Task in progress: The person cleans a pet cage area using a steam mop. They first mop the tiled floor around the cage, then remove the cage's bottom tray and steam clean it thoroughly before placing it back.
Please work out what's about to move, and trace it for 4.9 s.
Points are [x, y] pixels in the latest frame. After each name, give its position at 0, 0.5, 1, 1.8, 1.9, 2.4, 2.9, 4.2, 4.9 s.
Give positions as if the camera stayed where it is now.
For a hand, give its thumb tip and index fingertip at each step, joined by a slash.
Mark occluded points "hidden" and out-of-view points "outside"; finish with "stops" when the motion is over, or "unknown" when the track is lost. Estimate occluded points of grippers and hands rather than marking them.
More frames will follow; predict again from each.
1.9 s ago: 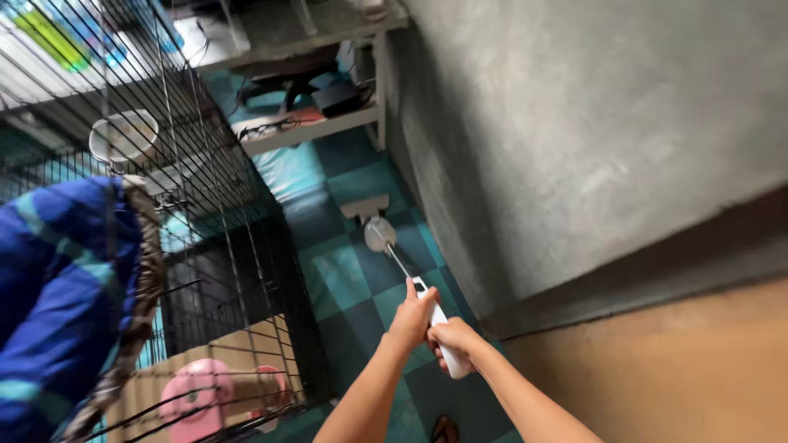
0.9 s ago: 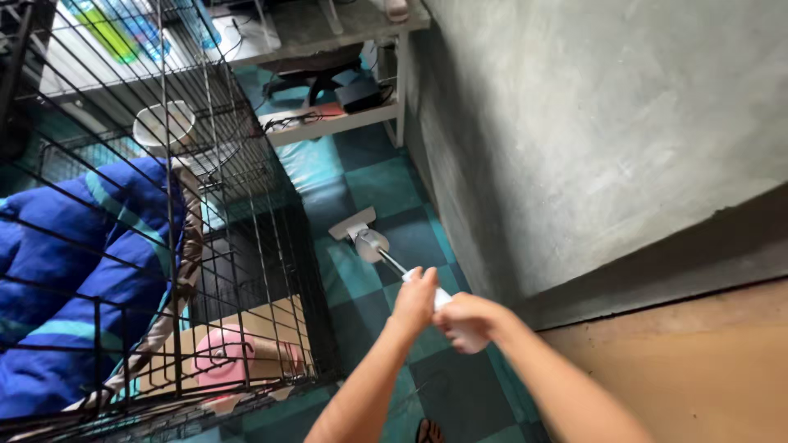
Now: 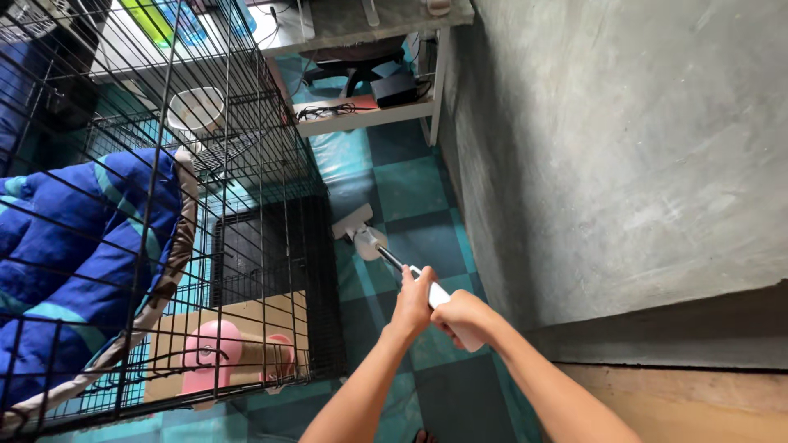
white steam mop: [384, 253] [417, 255] [411, 232] [377, 202] [388, 214] [455, 290] [452, 318] outside outside
left hand: [437, 307]/[431, 280] [478, 307]/[477, 283] [447, 281]/[449, 259] [417, 249]/[419, 228] [432, 261]/[433, 238] [503, 345]/[506, 320] [481, 382]/[489, 358] outside outside
right hand: [438, 323]/[443, 324] [479, 322]/[485, 327] [441, 288]/[446, 295] [419, 262]/[424, 263] [434, 272]/[438, 273] [506, 366]/[512, 366] [475, 403]/[479, 407] outside outside

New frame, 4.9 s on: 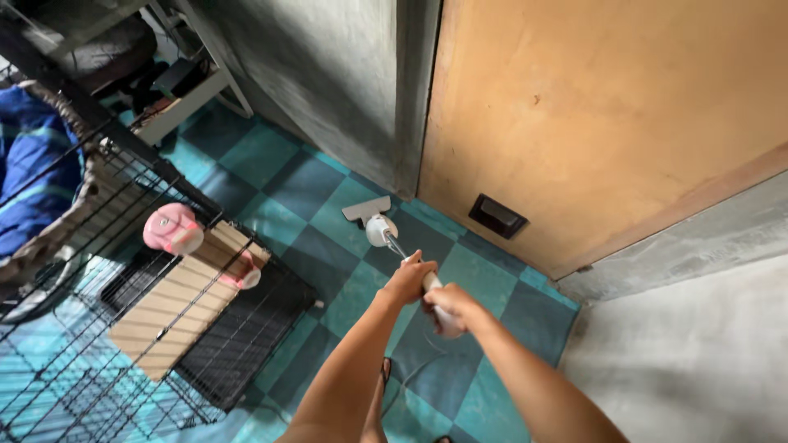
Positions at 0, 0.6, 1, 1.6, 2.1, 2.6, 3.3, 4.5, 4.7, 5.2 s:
white steam mop: [394, 244] [374, 221] [351, 173] [351, 133] [324, 136] [300, 139] [259, 144] [275, 170] [290, 186] [358, 227]
left hand: [427, 288]/[434, 272] [420, 255]/[420, 240] [388, 211]/[392, 201] [400, 154]/[399, 141] [367, 169]/[370, 155] [337, 179]/[341, 162] [308, 155]/[306, 143] [325, 192]/[326, 180] [351, 212]/[347, 196] [429, 254]/[419, 234]
right hand: [423, 300]/[422, 307] [417, 269]/[420, 270] [389, 219]/[392, 223] [410, 155]/[411, 152] [377, 172]/[377, 172] [342, 193]/[342, 195] [322, 164]/[320, 162] [324, 192]/[332, 185] [355, 209]/[362, 211] [425, 253]/[435, 255]

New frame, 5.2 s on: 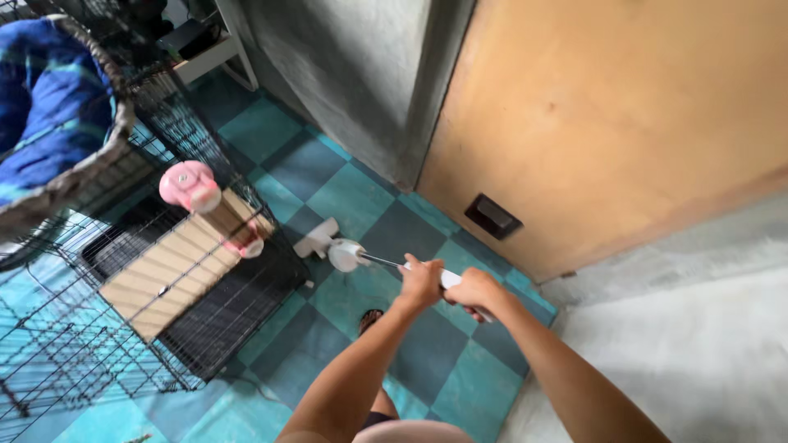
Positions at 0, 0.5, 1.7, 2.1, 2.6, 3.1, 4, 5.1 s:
white steam mop: [377, 260] [427, 352] [411, 273] [419, 309] outside [470, 396] [519, 377] [549, 385]
left hand: [447, 292]/[438, 269] [498, 359]/[494, 331] [411, 335]/[426, 323] [447, 379]/[455, 365] outside outside outside outside
right hand: [450, 300]/[460, 302] [503, 379]/[512, 374] [404, 354]/[404, 367] [437, 409]/[439, 427] outside outside outside outside

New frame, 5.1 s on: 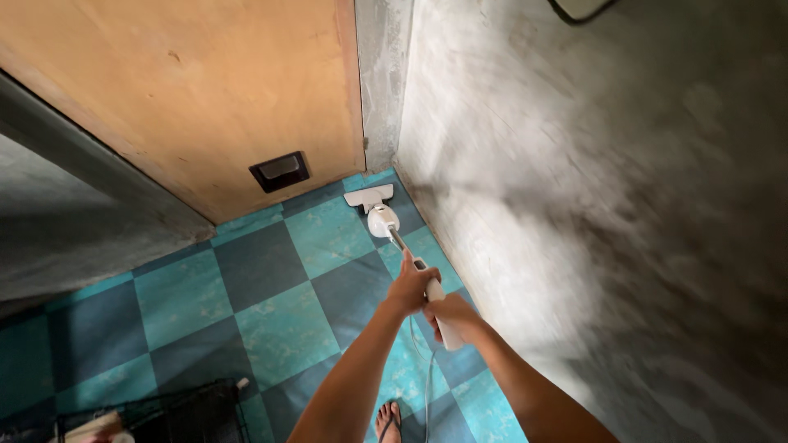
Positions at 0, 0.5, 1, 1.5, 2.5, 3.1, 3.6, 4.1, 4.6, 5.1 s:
white steam mop: [398, 241] [460, 373] outside outside outside outside outside outside stops
left hand: [426, 303]/[436, 281] [500, 399]/[503, 385] outside outside outside [559, 442]/[567, 411] [577, 430]/[577, 401] outside/[430, 425] [439, 426]/[440, 419] [433, 442]/[424, 441]
right hand: [428, 315]/[432, 318] outside outside outside outside outside/[618, 437] [625, 404]/[610, 398] outside/[503, 433] outside/[464, 438] outside

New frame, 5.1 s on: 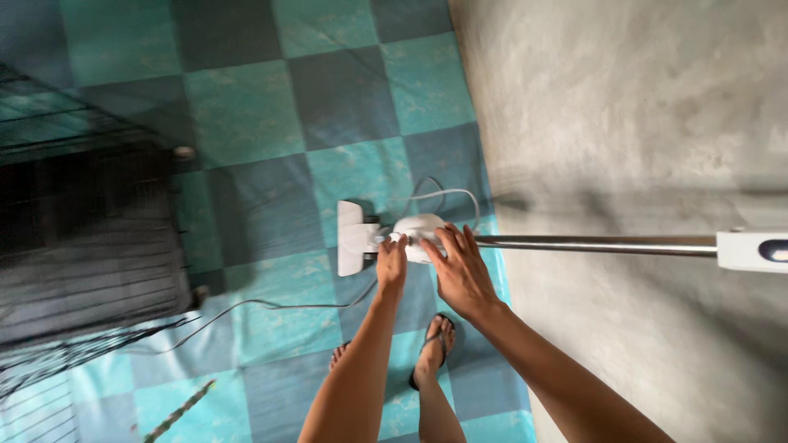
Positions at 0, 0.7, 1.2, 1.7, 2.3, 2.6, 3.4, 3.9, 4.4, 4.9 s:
black wire pet cage: [86, 234] [86, 234] [86, 234] outside outside outside outside hidden hidden hidden
left hand: [402, 237]/[393, 238] outside unknown
right hand: [448, 264]/[424, 239] outside unknown

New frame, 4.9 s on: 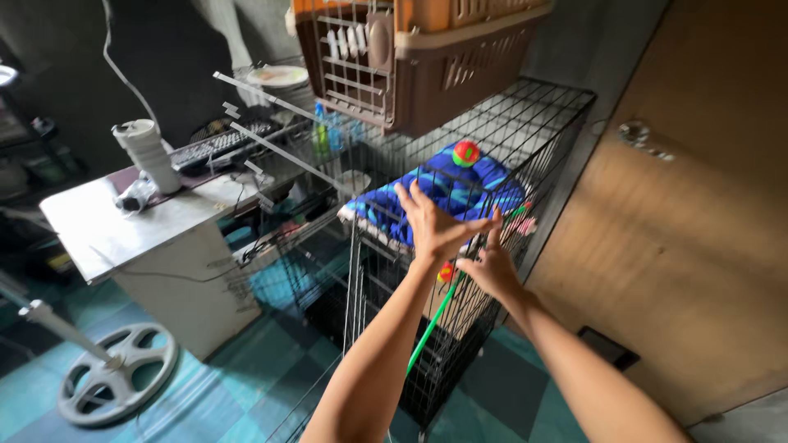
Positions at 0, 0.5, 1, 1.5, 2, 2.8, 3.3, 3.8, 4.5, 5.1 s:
black wire cage door: [308, 406] [308, 406] [308, 406] [308, 406] [308, 406] [269, 350] [260, 352] [286, 371] [321, 338] [321, 338]
left hand: [495, 223]/[406, 182] [488, 219]/[405, 180] [373, 279]/[331, 259] [355, 305]/[355, 306] [285, 334]/[296, 334] [249, 360]/[251, 351] [269, 365]/[264, 356] [271, 370]/[274, 353] [280, 374]/[286, 376] [286, 347]/[299, 355]
right hand: [458, 262]/[502, 209] [456, 255]/[498, 202] [462, 245]/[507, 214] [394, 304]/[415, 261] [356, 339]/[361, 321] [309, 354]/[312, 351] [308, 367]/[314, 362] [320, 431]/[328, 419] [364, 404]/[367, 398] [351, 373]/[357, 369]

